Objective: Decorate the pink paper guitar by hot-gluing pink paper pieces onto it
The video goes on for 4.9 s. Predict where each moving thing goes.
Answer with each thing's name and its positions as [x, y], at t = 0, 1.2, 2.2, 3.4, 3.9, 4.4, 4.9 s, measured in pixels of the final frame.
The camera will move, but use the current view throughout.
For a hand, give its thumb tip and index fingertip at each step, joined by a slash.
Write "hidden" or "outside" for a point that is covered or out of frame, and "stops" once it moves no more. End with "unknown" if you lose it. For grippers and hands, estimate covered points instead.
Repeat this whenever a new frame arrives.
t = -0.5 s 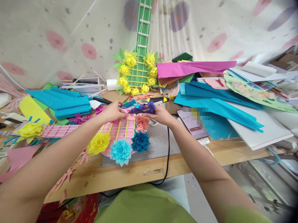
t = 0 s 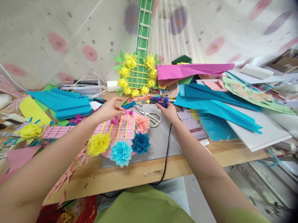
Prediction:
blue hot glue gun: [161, 101] [157, 106] stops
left hand: [129, 115]/[124, 102] [121, 114]/[118, 104] [129, 116]/[128, 113] [131, 115]/[130, 112] [130, 112]/[128, 112] [133, 109]/[129, 109] [130, 108]/[128, 109]
right hand: [156, 104]/[159, 107] [133, 115]/[123, 109] [134, 113]/[127, 107] [134, 114]/[127, 108] [133, 116]/[127, 107] [131, 114]/[126, 108] [131, 113]/[126, 105]

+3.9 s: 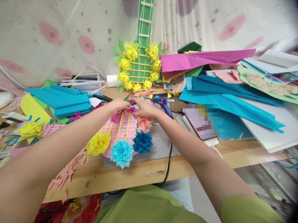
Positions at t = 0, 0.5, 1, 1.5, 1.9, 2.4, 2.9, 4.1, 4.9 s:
small pink paper petal: hidden hidden hidden hidden hidden hidden hidden [114, 114] [117, 108]
right hand: [135, 113]/[128, 103] [132, 111]/[127, 104] [132, 110]/[127, 101] [133, 110]/[127, 100] [135, 111]/[128, 99] [152, 107]/[150, 105] [161, 96]/[159, 98] [161, 109]/[163, 103] [160, 103]/[163, 102]

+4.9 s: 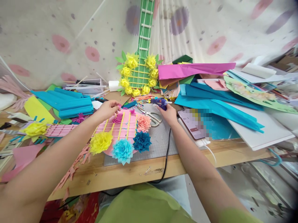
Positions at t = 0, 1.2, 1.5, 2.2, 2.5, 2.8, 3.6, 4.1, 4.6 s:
blue hot glue gun: [160, 103] [150, 106] [151, 104] [159, 104] stops
small pink paper petal: [119, 110] [131, 113] [132, 113] [138, 105] [141, 103] [140, 102] [137, 109] [134, 111] [134, 111]
left hand: [119, 108]/[121, 107] [130, 116]/[129, 105] [131, 116]/[131, 105] [138, 107]/[137, 107] [140, 103]/[141, 102] [140, 102]/[141, 101] [134, 114]/[136, 113] [131, 111]/[132, 112] [131, 111]/[132, 111]
right hand: [158, 107]/[161, 106] [146, 112]/[150, 115] [147, 110]/[152, 114] [155, 107]/[161, 103] [148, 103]/[150, 101] [138, 101]/[142, 102] [144, 109]/[144, 108] [139, 113]/[139, 109] [137, 113]/[136, 112]

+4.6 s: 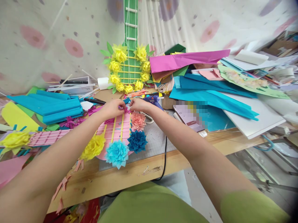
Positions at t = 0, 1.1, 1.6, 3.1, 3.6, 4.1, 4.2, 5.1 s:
left hand: [124, 110]/[125, 110] [123, 111]/[124, 111] [124, 111]/[124, 111] [125, 112]/[125, 107] [124, 114]/[124, 106] [125, 112]/[124, 103] [126, 111]/[124, 102] [103, 99]/[104, 101]
right hand: [131, 111]/[130, 110] [129, 110]/[128, 108] [129, 110]/[127, 109] [130, 110]/[128, 106] [129, 110]/[126, 105] [129, 111]/[125, 105] [129, 110]/[125, 104] [155, 107]/[155, 108]

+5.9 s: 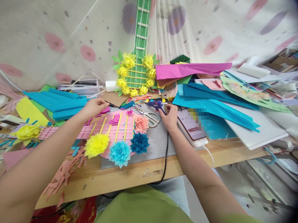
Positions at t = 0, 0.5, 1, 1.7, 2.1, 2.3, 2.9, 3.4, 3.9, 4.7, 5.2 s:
blue hot glue gun: [157, 105] [157, 106] [157, 106] [147, 107] [141, 110] [141, 110] [141, 109] [157, 101] [158, 107] stops
small pink paper petal: hidden [116, 116] [114, 113] [123, 113] [124, 113] [124, 113] [124, 113] [123, 112] [124, 104] [129, 110] [128, 114]
left hand: [109, 105]/[106, 107] [119, 116]/[115, 116] [115, 113]/[113, 113] [123, 117]/[120, 114] [123, 118]/[121, 118] [123, 118]/[120, 117] [124, 118]/[121, 117] [125, 115]/[122, 113] [127, 106]/[125, 104] [130, 113]/[127, 104] [127, 116]/[125, 116]
right hand: [160, 109]/[165, 106] [157, 112]/[161, 108] [155, 111]/[158, 109] [143, 112]/[146, 113] [137, 115]/[144, 116] [137, 116]/[143, 116] [137, 115]/[140, 113] [151, 105]/[152, 109] [155, 110]/[158, 110] [136, 109]/[138, 106] [127, 117]/[127, 114]

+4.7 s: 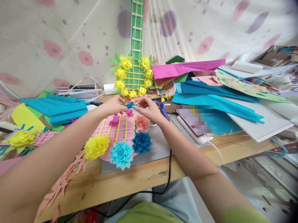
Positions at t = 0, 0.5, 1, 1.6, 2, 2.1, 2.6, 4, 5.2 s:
left hand: [129, 112]/[126, 104] [126, 116]/[124, 116] [130, 111]/[125, 112] [129, 116]/[127, 116] [127, 115]/[126, 111] [128, 114]/[128, 111] [128, 113]/[128, 111] [130, 115]/[129, 109] [117, 107]/[116, 103]
right hand: [135, 108]/[138, 105] [127, 117]/[126, 114] [131, 111]/[131, 112] [132, 114]/[131, 114] [134, 114]/[135, 116] [134, 114]/[135, 117] [133, 114]/[133, 116] [139, 114]/[135, 111] [140, 109]/[138, 108]

